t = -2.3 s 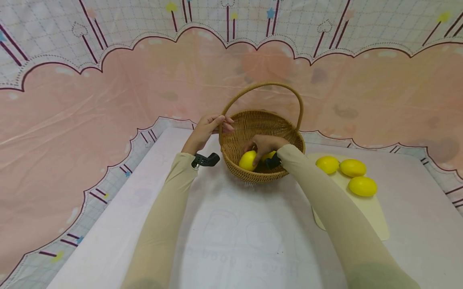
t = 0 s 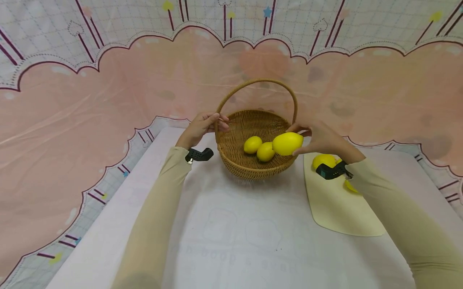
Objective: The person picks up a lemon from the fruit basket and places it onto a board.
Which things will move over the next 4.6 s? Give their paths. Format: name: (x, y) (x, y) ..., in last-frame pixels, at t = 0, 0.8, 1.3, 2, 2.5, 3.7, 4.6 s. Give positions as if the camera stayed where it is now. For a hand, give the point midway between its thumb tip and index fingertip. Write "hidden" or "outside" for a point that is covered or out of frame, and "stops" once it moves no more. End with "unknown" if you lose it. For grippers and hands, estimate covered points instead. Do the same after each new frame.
yellow lemon: (287, 144) (324, 170) (329, 179) stops
right hand: (285, 144) (321, 170) (325, 179) (324, 181) (326, 180) (330, 180) (331, 179)

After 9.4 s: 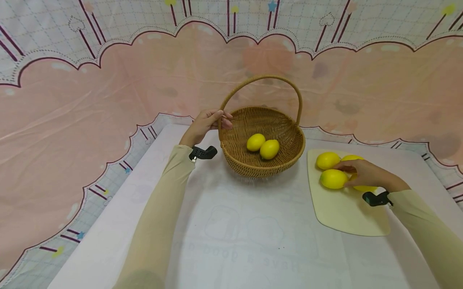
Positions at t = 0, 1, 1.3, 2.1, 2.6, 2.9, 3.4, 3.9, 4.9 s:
right hand: (333, 178) (335, 177) (339, 176) (347, 153) (322, 136) (302, 133) (272, 129) (257, 132) (264, 145)

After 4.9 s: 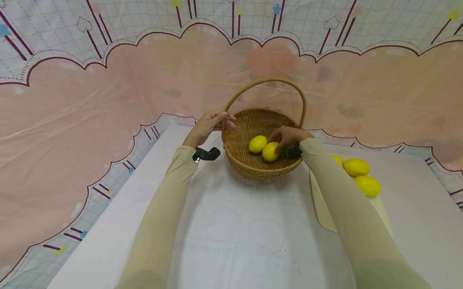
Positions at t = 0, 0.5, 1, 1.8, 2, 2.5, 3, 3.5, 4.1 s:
yellow lemon: (271, 152) (270, 153) (266, 155) (258, 155) stops
right hand: (267, 147) (267, 149) (262, 151) (254, 153) (252, 154) stops

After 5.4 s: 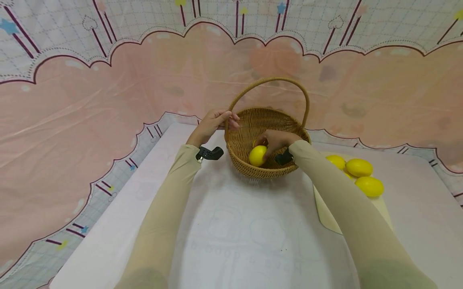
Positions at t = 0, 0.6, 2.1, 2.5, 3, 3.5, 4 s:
yellow lemon: (258, 156) (257, 144) (292, 143) (313, 152) (331, 169) (334, 192) (339, 198)
right hand: (253, 154) (253, 142) (290, 143) (311, 153) (329, 169) (329, 191) (335, 198)

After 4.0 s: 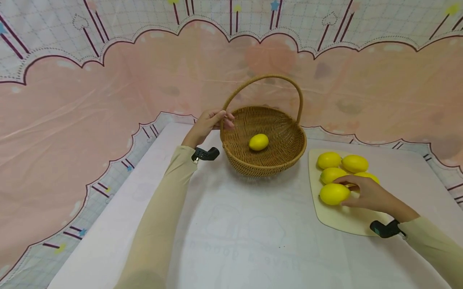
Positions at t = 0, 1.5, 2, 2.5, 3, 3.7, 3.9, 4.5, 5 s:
right hand: (331, 194) (346, 181) (331, 144) (284, 129) (254, 131) (252, 136) (253, 137) (256, 141) (252, 145)

